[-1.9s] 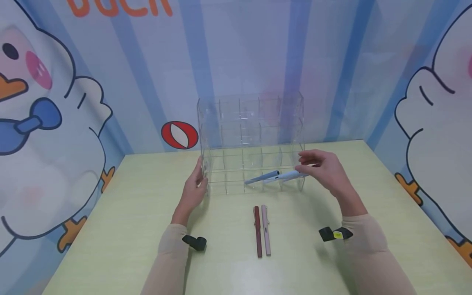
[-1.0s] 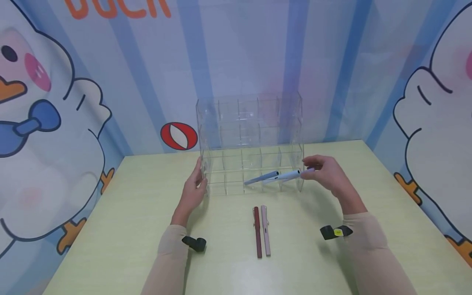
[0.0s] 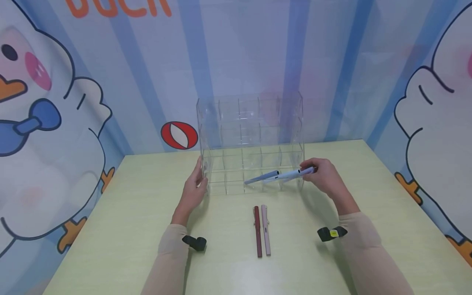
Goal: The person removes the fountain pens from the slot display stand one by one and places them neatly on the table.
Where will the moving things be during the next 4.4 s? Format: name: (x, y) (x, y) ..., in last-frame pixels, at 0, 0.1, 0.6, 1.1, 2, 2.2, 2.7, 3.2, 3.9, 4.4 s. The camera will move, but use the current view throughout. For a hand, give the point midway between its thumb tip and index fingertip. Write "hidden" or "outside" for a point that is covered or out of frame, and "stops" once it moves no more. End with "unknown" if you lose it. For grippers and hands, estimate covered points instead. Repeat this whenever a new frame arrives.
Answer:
lavender fountain pen: (302, 173) (302, 173) (301, 171) (306, 167) (314, 151) (317, 149) (318, 148) (316, 149) (316, 152) (312, 159)
right hand: (296, 170) (296, 169) (298, 163) (304, 158) (318, 143) (320, 142) (324, 137) (321, 137) (317, 137) (311, 140)

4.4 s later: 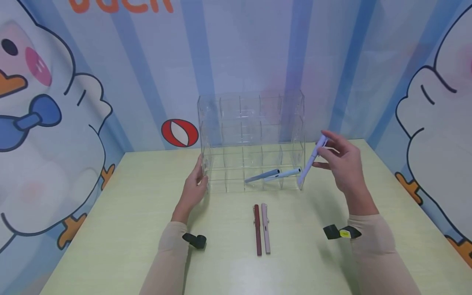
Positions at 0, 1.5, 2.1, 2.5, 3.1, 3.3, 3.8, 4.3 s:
lavender fountain pen: (313, 158) (303, 190) (298, 198) (292, 205) (288, 212) (286, 215) (278, 223) (276, 226)
right hand: (312, 140) (292, 168) (287, 175) (281, 181) (278, 187) (276, 191) (271, 198) (269, 202)

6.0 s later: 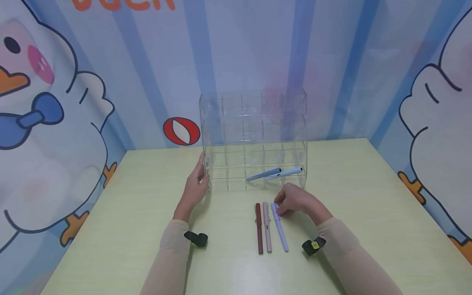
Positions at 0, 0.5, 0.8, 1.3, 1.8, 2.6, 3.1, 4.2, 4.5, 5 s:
right hand: (272, 203) (270, 204) (269, 204) (272, 197) (275, 183) (282, 166) (287, 160) (283, 165) stops

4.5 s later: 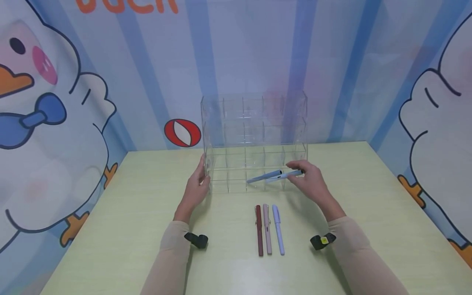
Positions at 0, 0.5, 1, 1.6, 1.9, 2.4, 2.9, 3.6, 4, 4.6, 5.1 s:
light blue fountain pen: (285, 175) (285, 175) (285, 175) (286, 172) (289, 170) (295, 163) (300, 159) (306, 158) (310, 159) (312, 165) (310, 176)
right hand: (283, 168) (284, 170) (284, 171) (285, 166) (288, 161) (296, 152) (302, 148) (307, 145) (309, 143) (309, 145) (304, 154)

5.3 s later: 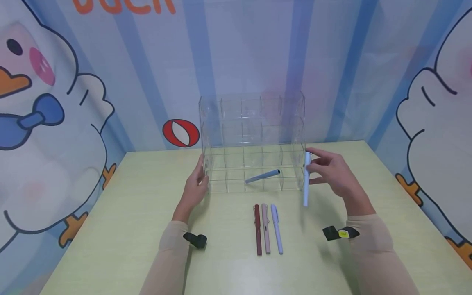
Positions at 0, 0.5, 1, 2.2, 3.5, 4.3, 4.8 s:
light blue fountain pen: (307, 179) (305, 190) (305, 197) (289, 216) (284, 227) stops
right hand: (301, 156) (296, 170) (294, 176) (281, 193) (278, 202) stops

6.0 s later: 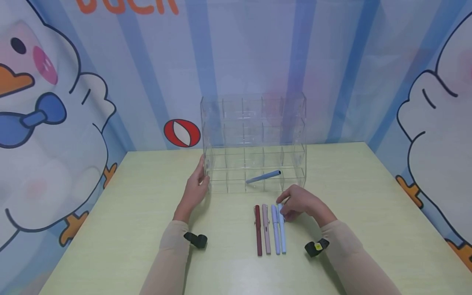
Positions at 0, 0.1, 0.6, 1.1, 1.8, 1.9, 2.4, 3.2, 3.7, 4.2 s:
right hand: (275, 204) (275, 204) (277, 201) (279, 189) (282, 168) (282, 166) (274, 170) (271, 171) stops

